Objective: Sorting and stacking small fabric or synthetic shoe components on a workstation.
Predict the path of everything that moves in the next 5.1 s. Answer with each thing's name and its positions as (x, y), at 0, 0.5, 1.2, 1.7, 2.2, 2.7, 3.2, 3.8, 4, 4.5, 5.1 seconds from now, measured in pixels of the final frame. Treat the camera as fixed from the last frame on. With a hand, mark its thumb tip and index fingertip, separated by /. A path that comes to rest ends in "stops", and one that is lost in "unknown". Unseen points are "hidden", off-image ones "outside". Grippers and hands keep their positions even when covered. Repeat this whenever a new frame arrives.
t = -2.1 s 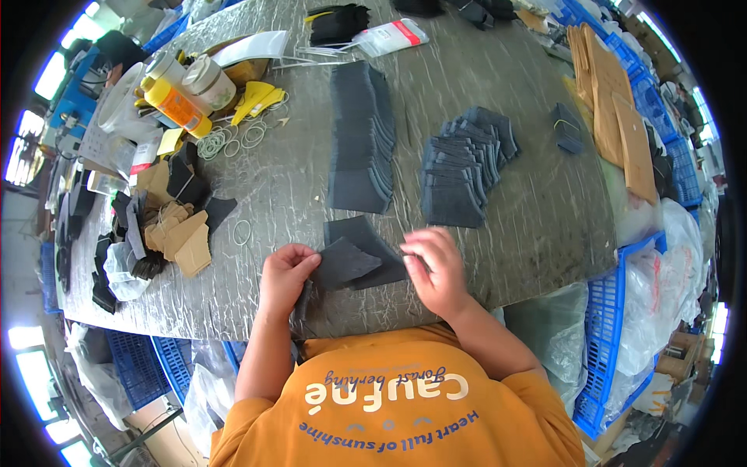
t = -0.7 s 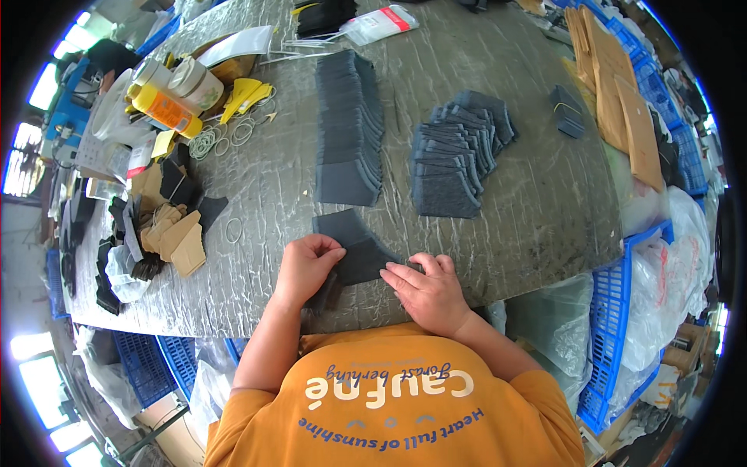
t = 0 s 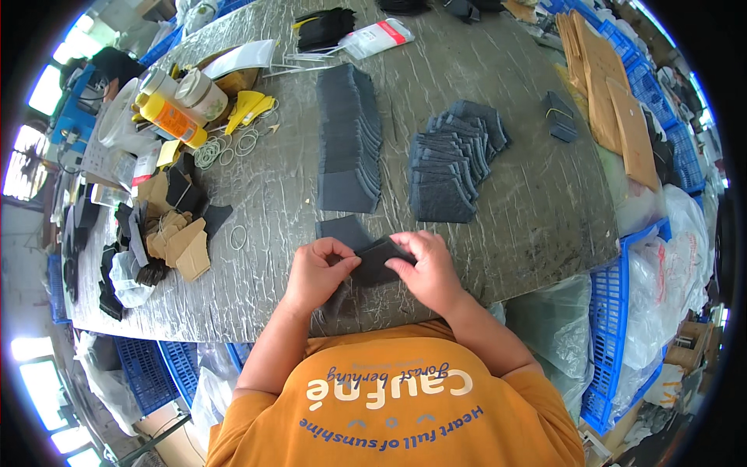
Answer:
dark fabric shoe piece: (378, 262) (448, 209) (448, 209) (448, 209) (448, 209) (448, 209) (448, 209) (448, 209) (448, 209) hidden hidden
dark fabric shoe piece: hidden hidden (359, 289) (384, 301) (344, 239) (344, 239) (342, 240) (348, 240) (383, 241) (448, 213) (448, 213)
left hand: (355, 265)/(350, 266) (364, 238)/(357, 238) (338, 258)/(366, 248) (362, 292)/(358, 283) (318, 231)/(314, 232) (320, 231)/(317, 232) (321, 231)/(318, 230) (326, 231)/(320, 227) (355, 244)/(348, 245) (360, 237)/(359, 223) (367, 251)/(372, 243)
right hand: (390, 265)/(391, 245) (355, 291)/(354, 288) (368, 278)/(365, 279) (379, 274)/(359, 272) (389, 263)/(391, 260) (384, 275)/(379, 269) (382, 274)/(380, 270) (384, 274)/(385, 264) (398, 251)/(405, 230) (400, 270)/(397, 262) (369, 289)/(368, 290)

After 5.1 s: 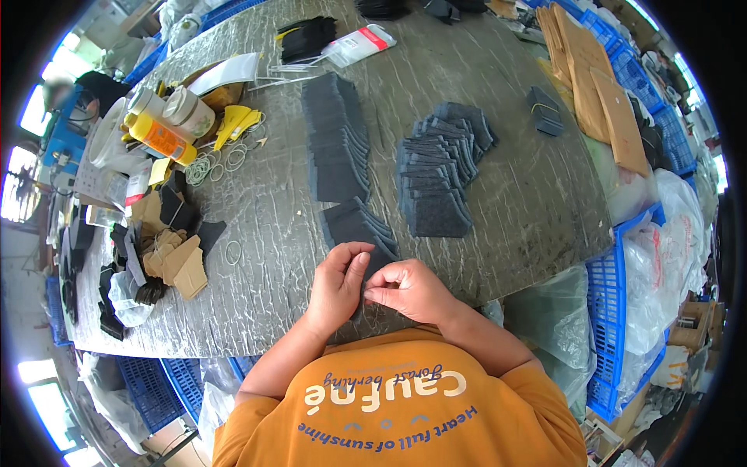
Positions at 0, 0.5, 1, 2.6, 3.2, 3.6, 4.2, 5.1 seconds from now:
dark fabric shoe piece: hidden (375, 310) (366, 265) (367, 262) (422, 201) (429, 167) stops
stack of tan paper-backed pieces: (184, 266) (184, 266) (184, 266) (184, 266) (184, 266) (176, 272) (210, 281) (255, 298)
tan backing paper scraps: hidden (406, 313) (448, 275) hidden hidden hidden hidden hidden
left hand: (362, 258)/(367, 249) (377, 274)/(384, 263) (336, 255)/(335, 255) (338, 258)/(336, 254) (356, 238)/(346, 225) (222, 250)/(205, 238) (226, 286)/(207, 276) (252, 290)/(253, 283)
right hand: (366, 296)/(365, 297) (382, 285)/(370, 284) (461, 236)/(464, 237) (393, 294)/(388, 270) (437, 211)/(433, 185) (558, 196)/(559, 184) (416, 218)/(415, 186) (292, 297)/(271, 276)

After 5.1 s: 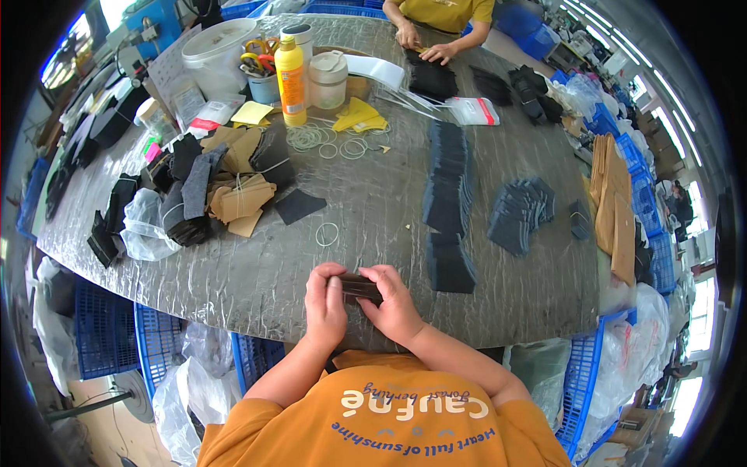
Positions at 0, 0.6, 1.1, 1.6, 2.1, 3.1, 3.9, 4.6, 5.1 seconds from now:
dark fabric shoe piece: hidden hidden hidden hidden hidden (441, 281) (447, 288) (448, 288) (461, 287)
stack of tan paper-backed pieces: (358, 287) (377, 293) (404, 294) (429, 285) (473, 298) (398, 295) hidden hidden hidden
tan backing paper scraps: hidden hidden hidden hidden hidden hidden hidden (499, 331) (475, 304)
left hand: (332, 279)/(335, 272) (341, 280)/(350, 274) (367, 267)/(369, 262) (376, 241)/(408, 253) (471, 318)/(452, 264) (400, 269)/(397, 267) (417, 277)/(411, 274) (415, 279)/(409, 275) (423, 286)/(418, 282)
right hand: (363, 300)/(362, 272) (375, 298)/(375, 272) (400, 296)/(401, 279) (425, 285)/(445, 251) (437, 309)/(441, 307) (495, 294)/(497, 295) (457, 325)/(457, 320) (456, 322)/(459, 323) (461, 299)/(467, 290)

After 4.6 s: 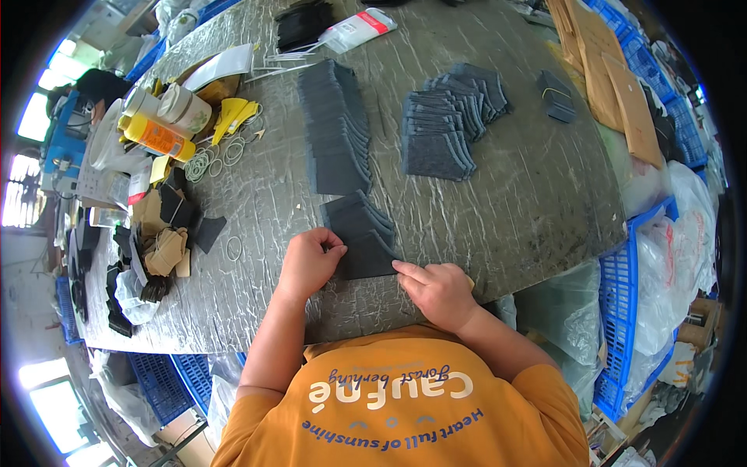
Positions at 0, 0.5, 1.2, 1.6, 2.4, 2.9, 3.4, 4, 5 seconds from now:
dark fabric shoe piece: (366, 256) (377, 253) (445, 166) (445, 166) (445, 166) (445, 166) (445, 166) (445, 166) hidden
dark fabric shoe piece: hidden hidden hidden (352, 307) (361, 252) (362, 248) (362, 249) (374, 248) (434, 169)
tan backing paper scraps: (469, 283) (417, 261) (402, 290) (393, 308) (452, 270) (445, 277) (432, 262) (417, 243) (388, 313)
left hand: (341, 252)/(336, 249) (348, 259)/(341, 256) (347, 265)/(356, 229) (335, 267)/(362, 252) (328, 248)/(326, 250) (335, 244)/(331, 244) (335, 242)/(331, 241) (351, 252)/(341, 254) (334, 244)/(359, 241)
right hand: (406, 285)/(411, 285) (394, 261)/(400, 247) (356, 287)/(354, 280) (360, 291)/(355, 291) (454, 223)/(459, 225) (428, 242)/(433, 241) (400, 279)/(387, 266) (390, 249)/(390, 227) (359, 281)/(358, 283)

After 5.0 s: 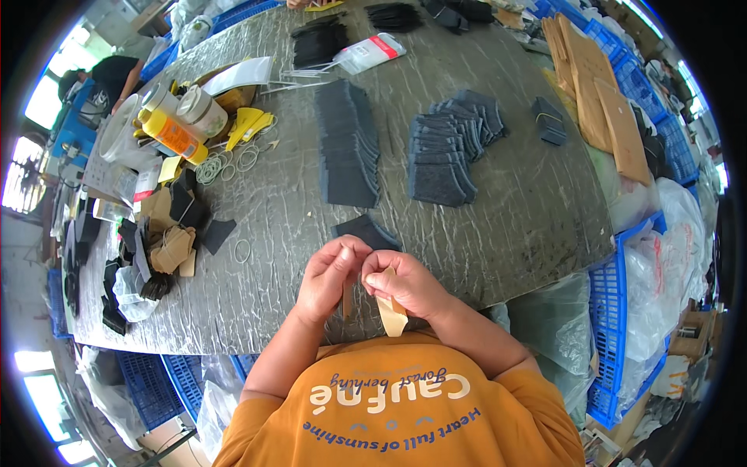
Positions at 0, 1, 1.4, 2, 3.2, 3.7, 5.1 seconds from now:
dark fabric shoe piece: hidden (374, 302) (307, 248) (365, 248) (368, 248) (435, 194) (437, 197)
stack of tan paper-backed pieces: (347, 300) (296, 298) (279, 298) hidden hidden hidden hidden
tan backing paper scraps: (392, 315) (392, 307) hidden hidden (461, 272) hidden (410, 322)
left hand: (345, 248)/(368, 247) (364, 286)/(365, 274) (275, 254)/(273, 253) (339, 243)/(335, 244) (339, 244)/(335, 240) (359, 266)/(355, 247) (373, 288)/(379, 275)
right hand: (366, 285)/(365, 287) (374, 267)/(360, 268) (415, 214)/(422, 213) (406, 273)/(404, 267) (403, 275)/(392, 263) (450, 195)/(456, 177) (388, 278)/(372, 278)

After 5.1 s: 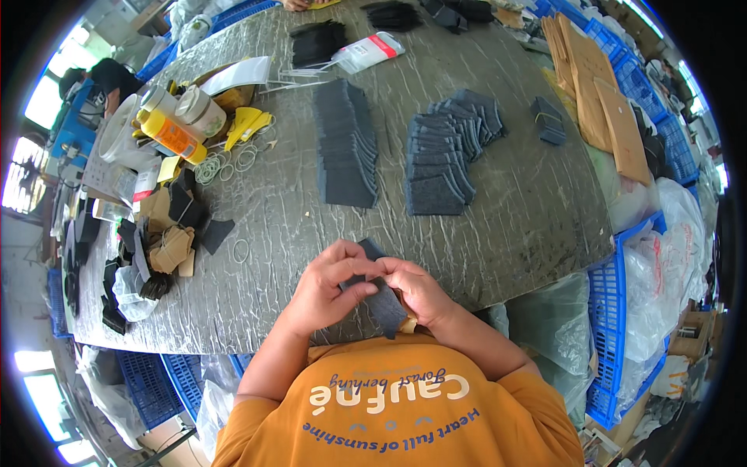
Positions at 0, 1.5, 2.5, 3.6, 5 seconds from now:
dark fabric shoe piece: (384, 305) (365, 260) (442, 200) stops
stack of tan paper-backed pieces: hidden hidden (348, 338) (343, 312) hidden
tan backing paper scraps: (407, 322) (459, 291) (443, 196) (386, 320) (552, 264)
left hand: (370, 288)/(375, 275) (334, 259)/(330, 259) (359, 310)/(376, 314) (352, 271)/(357, 255) (328, 267)/(326, 267)
right hand: (384, 278)/(368, 278) (399, 294)/(385, 282) (369, 188)/(372, 151) (350, 301)/(349, 301) (580, 256)/(576, 255)

